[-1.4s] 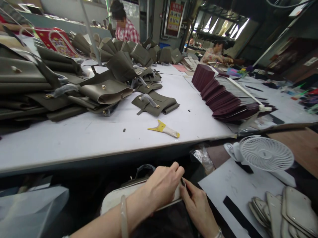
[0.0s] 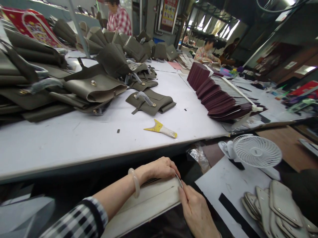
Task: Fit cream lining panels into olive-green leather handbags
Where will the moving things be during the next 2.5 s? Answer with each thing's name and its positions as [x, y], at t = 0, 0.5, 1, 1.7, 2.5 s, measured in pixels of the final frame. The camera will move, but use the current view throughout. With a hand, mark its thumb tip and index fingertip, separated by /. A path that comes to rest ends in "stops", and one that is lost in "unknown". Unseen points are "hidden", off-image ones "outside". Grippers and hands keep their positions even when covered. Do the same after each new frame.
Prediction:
left hand: [173, 175]/[180, 179] [173, 175]/[180, 178] [171, 174]/[179, 178] [169, 177]/[177, 176] [95, 214]/[112, 200]
right hand: [181, 187]/[177, 190] [182, 179]/[175, 187] [175, 179]/[172, 187] [172, 178]/[167, 178] [176, 179]/[173, 172]

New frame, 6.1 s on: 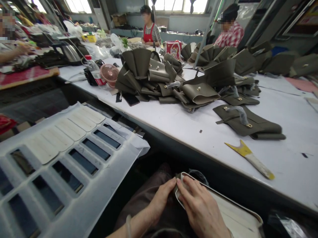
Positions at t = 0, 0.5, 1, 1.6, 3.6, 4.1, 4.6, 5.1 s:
olive-green handbag with cream lining panel: [221, 210] [214, 205] [219, 213] [221, 214] [220, 202] [221, 203] [206, 203] [215, 209]
right hand: [185, 195]/[176, 181] [191, 200]/[175, 181] [189, 198]/[174, 181] [189, 195]/[177, 181] unknown

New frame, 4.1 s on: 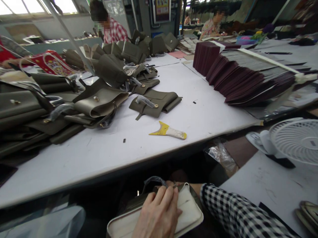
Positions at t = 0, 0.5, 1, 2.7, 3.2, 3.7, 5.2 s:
olive-green handbag with cream lining panel: [155, 213] [155, 217] [152, 228] [143, 236] outside [148, 229] [150, 228]
left hand: [177, 209]/[179, 190] [184, 221]/[180, 194] [184, 230]/[181, 204] unknown

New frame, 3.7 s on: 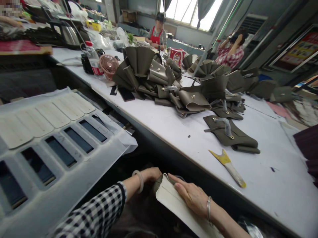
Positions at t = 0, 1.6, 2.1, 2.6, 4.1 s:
olive-green handbag with cream lining panel: [183, 206] [185, 208] [182, 205] [191, 211] [194, 212]
left hand: [173, 171]/[170, 170] outside outside outside [178, 214]/[177, 217]
right hand: [176, 184]/[170, 174] [200, 219]/[199, 212] outside unknown

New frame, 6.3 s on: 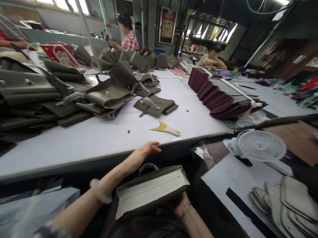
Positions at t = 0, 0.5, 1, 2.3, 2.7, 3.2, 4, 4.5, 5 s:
olive-green handbag with cream lining panel: [152, 192] [155, 189] [160, 182] [157, 187] [157, 187] [158, 184] [159, 182] [153, 184] [155, 190]
yellow forked scraper tool: [166, 129] [166, 129] [166, 129] [196, 203] [194, 200] [192, 199] [191, 197] [177, 197] [204, 213]
left hand: [152, 144]/[159, 145] [201, 163]/[197, 186] [192, 180]/[188, 182] [188, 184]/[196, 179] [186, 182]/[195, 174] [185, 180]/[194, 167] [184, 177]/[196, 162] [190, 174]/[193, 164] [186, 177]/[189, 164]

